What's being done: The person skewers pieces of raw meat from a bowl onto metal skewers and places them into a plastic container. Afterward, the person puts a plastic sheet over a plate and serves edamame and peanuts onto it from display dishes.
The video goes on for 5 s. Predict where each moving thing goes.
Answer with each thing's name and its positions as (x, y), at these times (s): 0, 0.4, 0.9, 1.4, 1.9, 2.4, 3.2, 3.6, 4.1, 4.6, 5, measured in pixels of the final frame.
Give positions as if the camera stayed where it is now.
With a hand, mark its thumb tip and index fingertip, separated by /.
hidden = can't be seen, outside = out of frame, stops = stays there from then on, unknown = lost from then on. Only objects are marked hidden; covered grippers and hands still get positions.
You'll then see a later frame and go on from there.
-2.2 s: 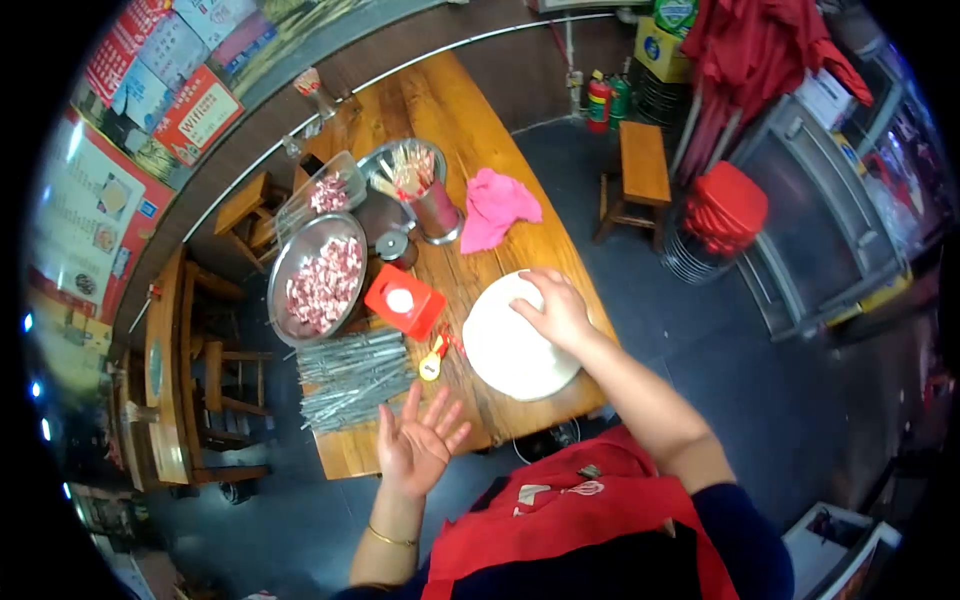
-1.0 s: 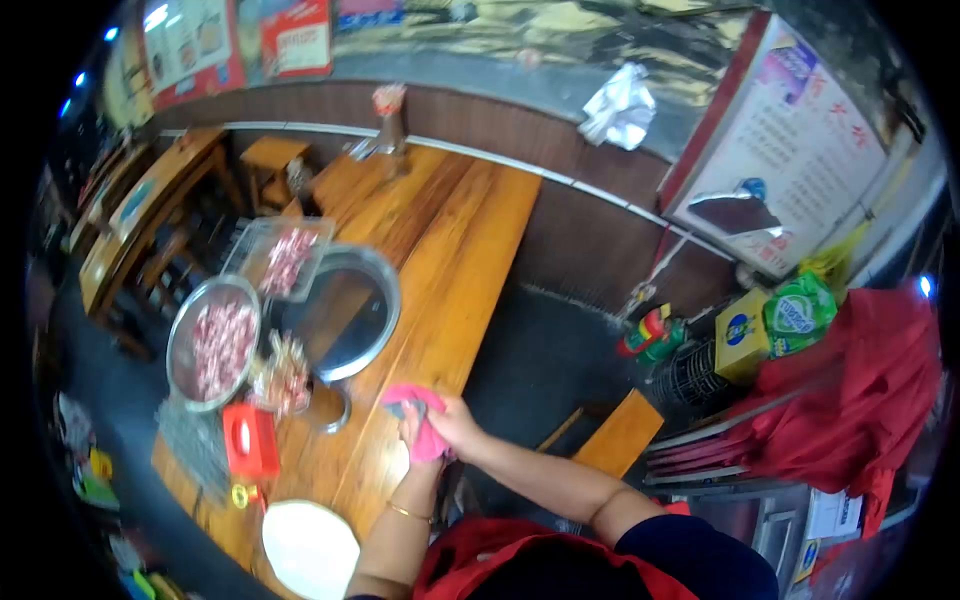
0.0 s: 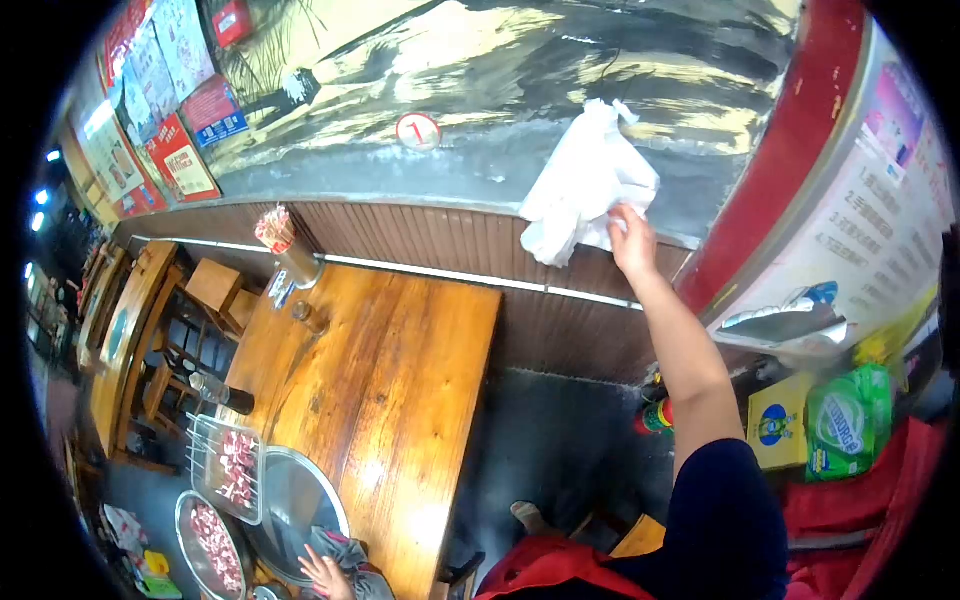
pink and gray cloth: (351, 561) (360, 593) (360, 593) (360, 593) (360, 593) hidden hidden hidden hidden hidden hidden
left hand: (328, 558)/(309, 549) (451, 554)/(459, 540) unknown
right hand: (608, 223)/(611, 214) (479, 489)/(478, 489) unknown

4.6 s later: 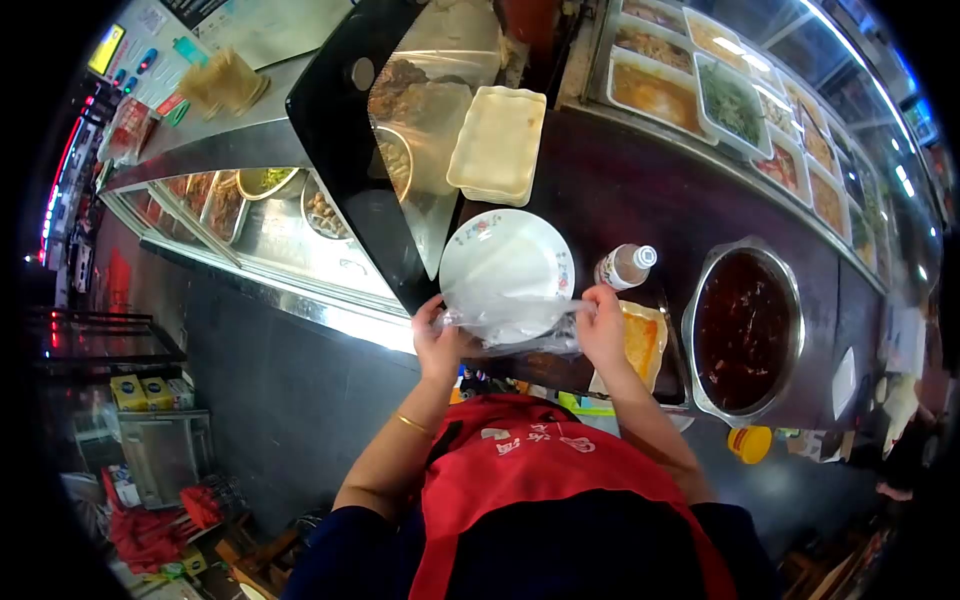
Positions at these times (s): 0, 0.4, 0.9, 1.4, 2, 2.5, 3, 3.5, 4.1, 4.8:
clear plastic sheet: (513, 322) (497, 320) (454, 451) (316, 401) (250, 366) (228, 318) (233, 278) (230, 263) (249, 204) (247, 220)
white floral plate: (507, 274) (497, 277) (453, 439) (324, 399) (254, 366) (230, 317) (236, 278) (232, 264) (257, 203) (253, 221)
sliding glass display door: (307, 237) (307, 237) (307, 237) (307, 237) (281, 205) (230, 202) (176, 228) stops
serving of green edamame: hidden hidden hidden hidden hidden hidden hidden hidden (287, 141) (245, 227)
left hand: (449, 318)/(442, 301) (445, 313)/(445, 307) (385, 407)/(413, 392) (256, 367)/(284, 360) (215, 362)/(245, 356) (200, 322)/(224, 315) (212, 283)/(232, 280) (208, 277)/(232, 276) (229, 219)/(252, 211) (224, 243)/(248, 225)
right hand: (578, 306)/(586, 301) (554, 293)/(558, 278) (503, 382)/(506, 383) (368, 383)/(361, 375) (322, 260)/(351, 241) (252, 231)/(256, 211) (230, 209)/(228, 195) (291, 166)/(300, 154) (272, 135)/(285, 115) (290, 166)/(308, 145)

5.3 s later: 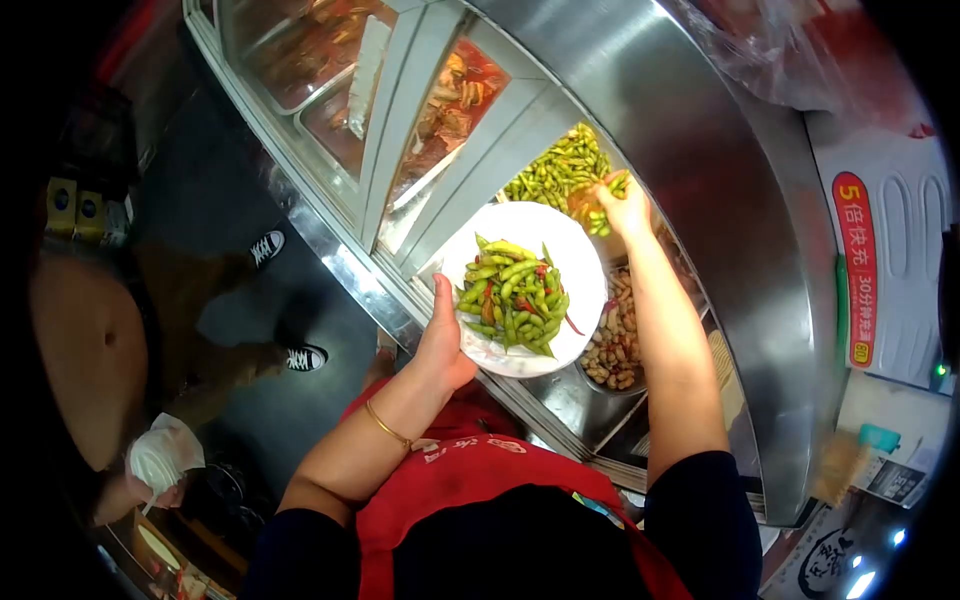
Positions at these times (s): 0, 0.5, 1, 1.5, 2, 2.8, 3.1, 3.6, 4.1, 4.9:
clear plastic sheet: (525, 288) (522, 301) (536, 303) (537, 302) (521, 328) (507, 326) (492, 311) (522, 313) (522, 332) (516, 323)
white floral plate: (525, 288) (522, 301) (536, 303) (537, 302) (521, 328) (507, 326) (492, 311) (522, 313) (522, 332) (516, 323)
serving of green edamame: (517, 289) (518, 296) (525, 298) (526, 300) (513, 312) (490, 325) (474, 308) (510, 311) (510, 322) (500, 309)
serving of boiled peanuts: hidden hidden hidden hidden (547, 311) (519, 323) (505, 304) (532, 296) (537, 330) (531, 321)
right hand: (597, 186)/(609, 181) (532, 309)/(570, 267) (627, 297)/(636, 289) (622, 279)/(632, 269) (547, 312)/(565, 287) (603, 286)/(612, 281) (593, 282)/(602, 277) (553, 298)/(563, 284) (590, 325)/(598, 315) (614, 320)/(620, 309)

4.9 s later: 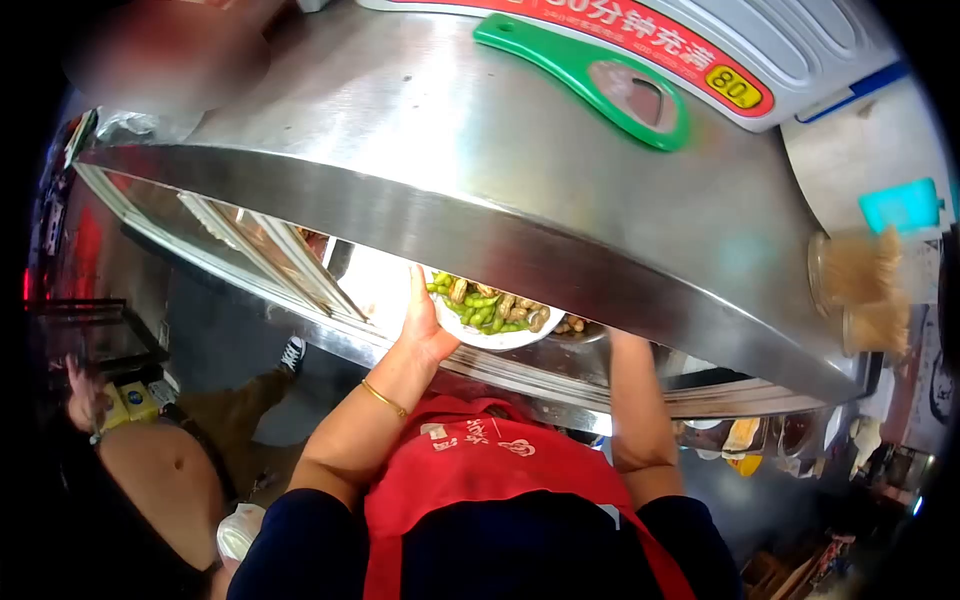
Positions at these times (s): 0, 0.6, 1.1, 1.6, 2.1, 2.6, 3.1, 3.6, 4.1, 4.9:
clear plastic sheet: (494, 310) (515, 329) (499, 320) (511, 315) (523, 323) (508, 304) (531, 308) (541, 311) (519, 302) (480, 286)
white floral plate: (494, 310) (515, 329) (499, 320) (511, 315) (523, 323) (508, 304) (531, 308) (541, 311) (519, 302) (480, 286)
serving of green edamame: (474, 306) (504, 321) (487, 313) (500, 308) (507, 315) (486, 301) (520, 306) (527, 306) (497, 306) (440, 306)
serving of boiled peanuts: (506, 303) (535, 326) (524, 318) (527, 304) (539, 312) (518, 292) (538, 291) (556, 303) (533, 292) (492, 273)
left hand: (415, 258)/(473, 257) (466, 261)/(507, 266) (440, 250)/(484, 251) (455, 254)/(510, 258) (465, 258)/(522, 267) (423, 247)/(492, 246) (474, 250)/(528, 257) (485, 248)/(537, 257) unknown
right hand: (585, 264)/(590, 250) (556, 279)/(570, 258) (588, 268)/(605, 257) (543, 269)/(560, 248) (587, 276)/(596, 260) (591, 269)/(602, 253) (561, 267)/(570, 253) (589, 267)/(596, 250) (617, 220)/(624, 203) (499, 239)/(468, 237)

